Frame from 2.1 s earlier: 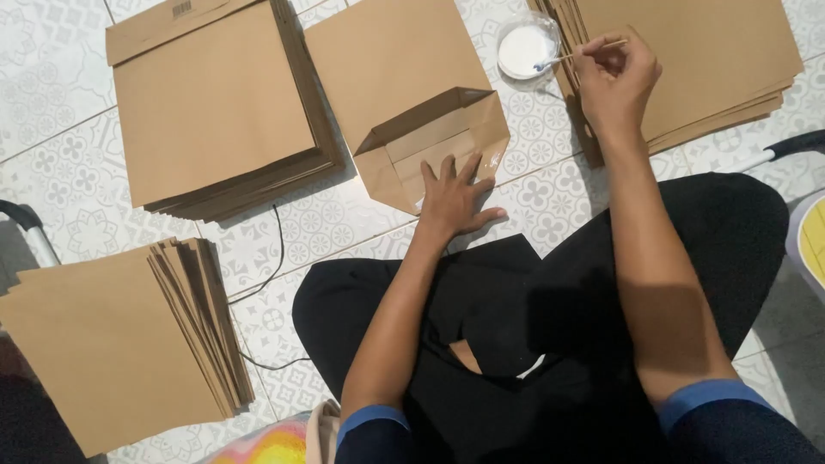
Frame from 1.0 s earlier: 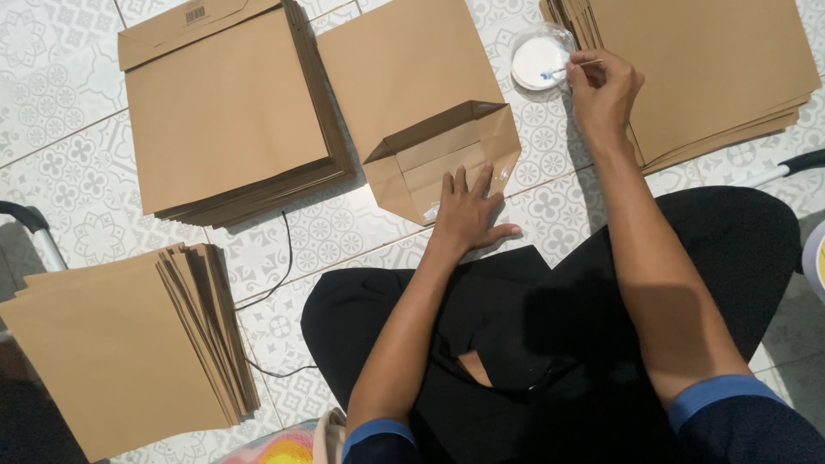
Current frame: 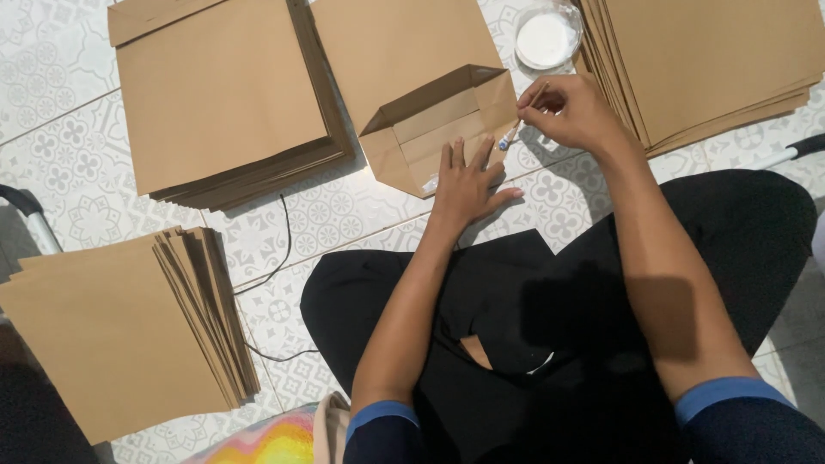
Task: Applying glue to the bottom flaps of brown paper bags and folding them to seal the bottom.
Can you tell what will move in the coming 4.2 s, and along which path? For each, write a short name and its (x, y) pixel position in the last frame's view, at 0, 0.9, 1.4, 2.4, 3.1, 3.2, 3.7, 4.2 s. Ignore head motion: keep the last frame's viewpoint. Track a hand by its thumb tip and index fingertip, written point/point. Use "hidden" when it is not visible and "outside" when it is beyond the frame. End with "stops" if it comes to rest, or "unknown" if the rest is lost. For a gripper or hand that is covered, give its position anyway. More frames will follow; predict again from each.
brown paper bag: (415, 72) (415, 74) (416, 73) (420, 79) (427, 76) (427, 76) (430, 73) (441, 75)
thin glue brush with blue tip: (521, 117) (521, 118) (527, 111) (575, 52) (570, 56) (570, 56) (572, 32) (446, 162)
left hand: (522, 192)/(495, 169) (521, 193)/(496, 170) (521, 194)/(495, 170) (403, 197)/(390, 180) (410, 193)/(404, 172) (410, 194)/(405, 171) (408, 191)/(404, 169) (416, 183)/(414, 160)
right hand: (526, 116)/(524, 108) (526, 118)/(521, 111) (534, 104)/(530, 101) (575, 54)/(575, 45) (572, 60)/(568, 52) (572, 60)/(568, 53) (571, 31)/(580, 28) (443, 164)/(441, 161)

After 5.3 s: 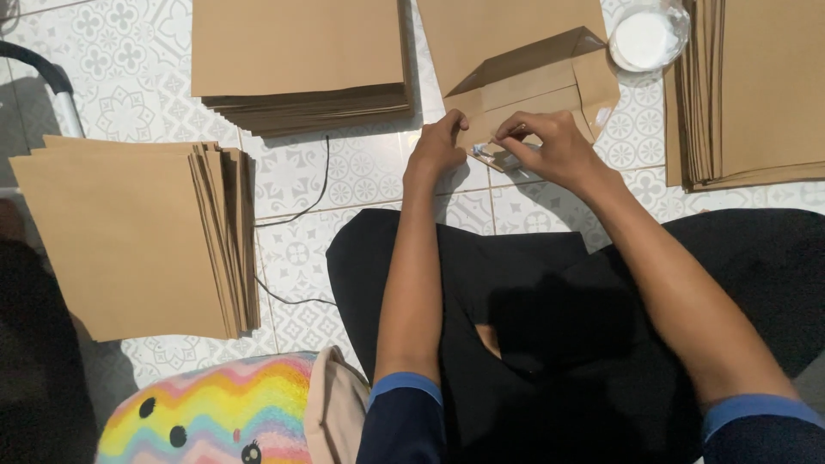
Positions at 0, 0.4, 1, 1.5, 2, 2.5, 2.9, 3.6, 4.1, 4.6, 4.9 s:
brown paper bag: (518, 49) (515, 48) (516, 49) (509, 54) (515, 54) (512, 55) (514, 71) (521, 81) stops
thin glue brush with blue tip: (500, 138) (497, 141) (509, 145) (695, 25) (671, 50) (668, 52) (695, 17) (499, 122) (503, 115) (585, 52) (716, 25)
left hand: (456, 158)/(463, 130) (454, 157)/(462, 129) (453, 158)/(462, 131) (456, 160)/(455, 145) (476, 125)/(471, 79) (482, 134)/(479, 80) (459, 142)/(474, 83) (471, 154)/(480, 97) (469, 154)/(481, 98) (466, 154)/(482, 95) (456, 144)/(471, 80)
right hand: (504, 143)/(498, 137) (500, 139)/(498, 137) (510, 138)/(508, 136) (705, 17)/(713, 18) (673, 51)/(676, 44) (671, 52)/(671, 44) (690, 17)/(700, 10) (507, 124)/(502, 118) (508, 117)/(502, 111) (591, 51)/(586, 44) (710, 32)/(744, 1)

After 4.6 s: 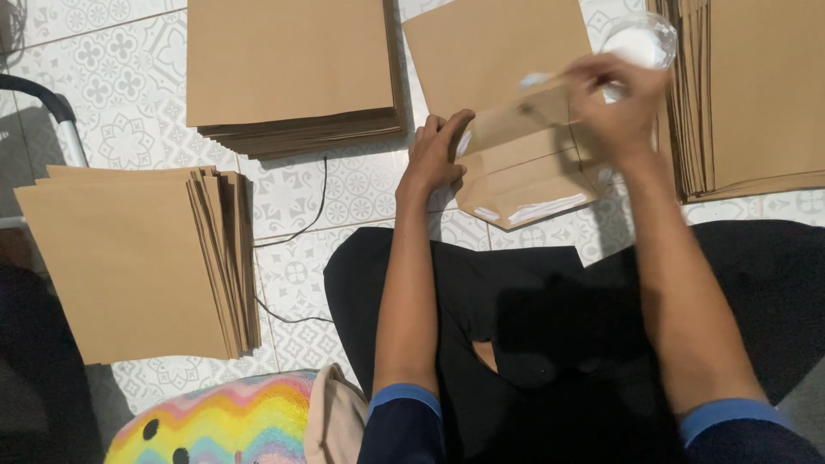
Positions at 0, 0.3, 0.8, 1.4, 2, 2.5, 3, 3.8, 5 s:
thin glue brush with blue tip: (567, 77) (694, 49) (665, 74) stops
left hand: (457, 175)/(470, 117) (446, 165)/(458, 104) (453, 164)/(463, 154) (443, 167)/(449, 135) (446, 160)/(448, 129) (445, 162)/(449, 129) (442, 159)/(445, 127) (431, 138)/(446, 129) (507, 159)/(514, 153)
right hand: (573, 77)/(568, 71) (688, 55)/(718, 27) (514, 142)/(509, 134) (460, 166)/(445, 157) (490, 184)/(475, 178) (461, 169)/(441, 160) (483, 178)/(475, 177) (487, 174)/(474, 177) (584, 119)/(576, 106)

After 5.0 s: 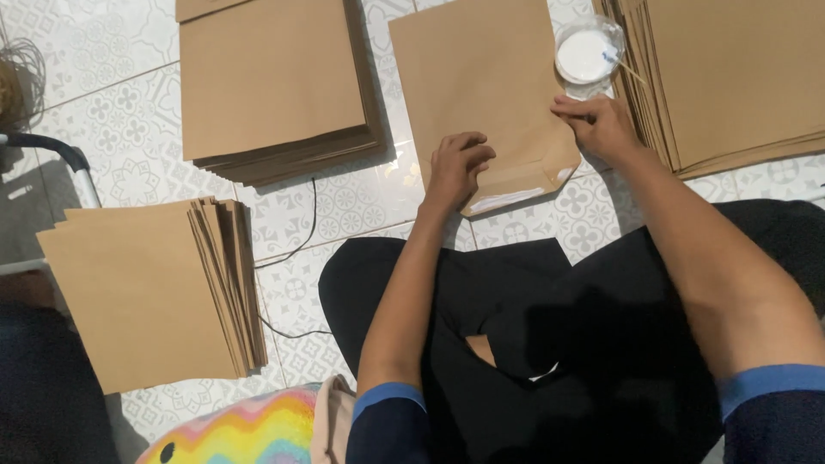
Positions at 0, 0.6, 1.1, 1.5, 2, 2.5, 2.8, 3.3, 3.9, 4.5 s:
brown paper bag: (482, 103) (486, 103) (481, 101) (481, 96) (480, 91) (480, 89) (487, 89) (478, 85) (477, 78) (473, 59)
left hand: (487, 164)/(494, 157) (453, 160)/(459, 154) (439, 164)/(427, 143) (449, 163)/(451, 162) (440, 159)/(445, 142) (447, 159)/(445, 147) (447, 158)/(451, 154) (456, 196)/(459, 159) (461, 177)/(457, 149) (452, 157)/(448, 127)
right hand: (559, 119)/(549, 107) (560, 124)/(547, 112) (536, 137)/(535, 120) (538, 139)/(534, 135) (529, 158)/(530, 132) (526, 155)/(527, 141) (509, 196)/(515, 159) (501, 168)/(501, 135) (512, 153)/(514, 113) (563, 104)/(561, 96)

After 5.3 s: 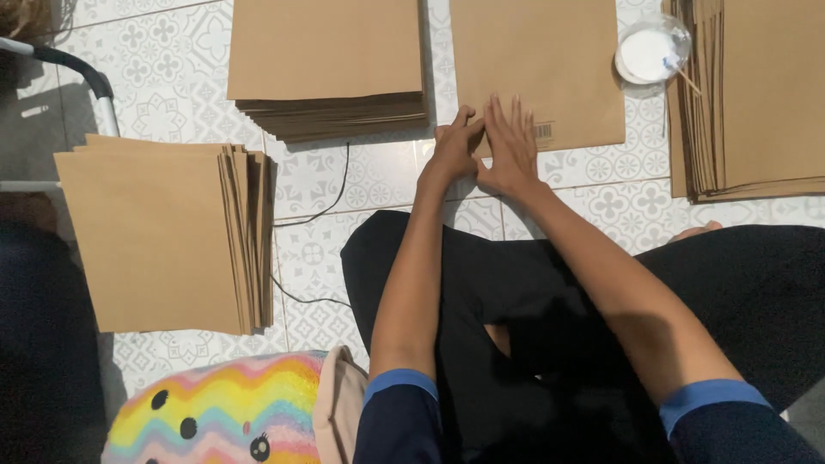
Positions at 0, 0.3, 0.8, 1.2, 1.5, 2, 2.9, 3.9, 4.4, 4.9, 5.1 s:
brown paper bag: (538, 64) (535, 66) (530, 71) (523, 68) (526, 70) (525, 67) (529, 62) (518, 74) (514, 74) (519, 72) (522, 73)
left hand: (472, 161)/(488, 122) (471, 164)/(488, 129) (471, 182)/(484, 143) (471, 157)/(480, 140) (472, 160)/(472, 144) (471, 161)/(470, 157) (482, 157)/(478, 135) (464, 176)/(465, 147) (463, 171)/(468, 145) (476, 163)/(474, 146) (474, 165)/(471, 145)
right hand: (473, 156)/(486, 102) (467, 162)/(498, 108) (492, 131)/(494, 126) (473, 159)/(491, 123) (482, 131)/(492, 123) (484, 132)/(490, 122) (498, 172)/(489, 140) (485, 188)/(476, 157) (571, 154)/(573, 123) (488, 181)/(478, 149) (489, 176)/(481, 148)

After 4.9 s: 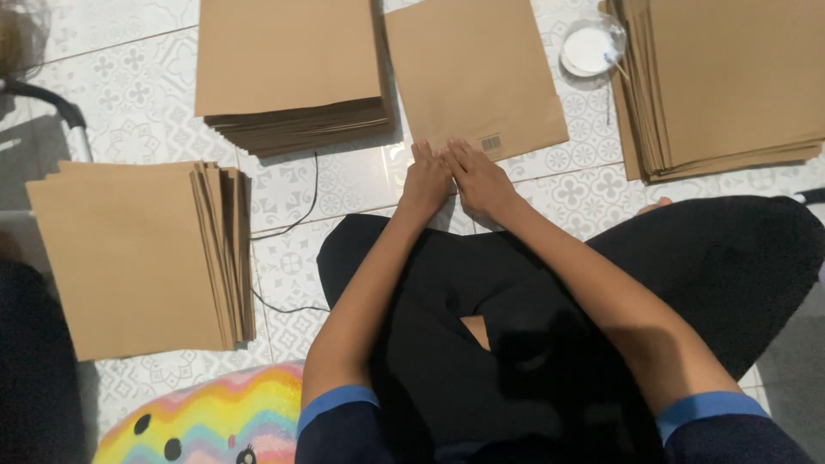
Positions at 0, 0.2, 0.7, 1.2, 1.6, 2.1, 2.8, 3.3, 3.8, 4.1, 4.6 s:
left hand: (445, 165)/(443, 149) (443, 166)/(439, 148) (437, 171)/(437, 147) (439, 174)/(441, 148) (440, 167)/(440, 146) (440, 157)/(437, 146) (452, 152)/(461, 138) (453, 155)/(462, 140) (452, 156)/(463, 141) (456, 156)/(463, 144) (458, 159)/(462, 148)
right hand: (456, 178)/(443, 149) (455, 173)/(446, 148) (493, 154)/(479, 128) (544, 135)/(543, 116) (469, 167)/(461, 144) (521, 137)/(540, 114) (489, 146)/(486, 126) (509, 135)/(512, 119) (503, 138)/(503, 119) (516, 127)/(543, 100) (516, 111)/(522, 100)

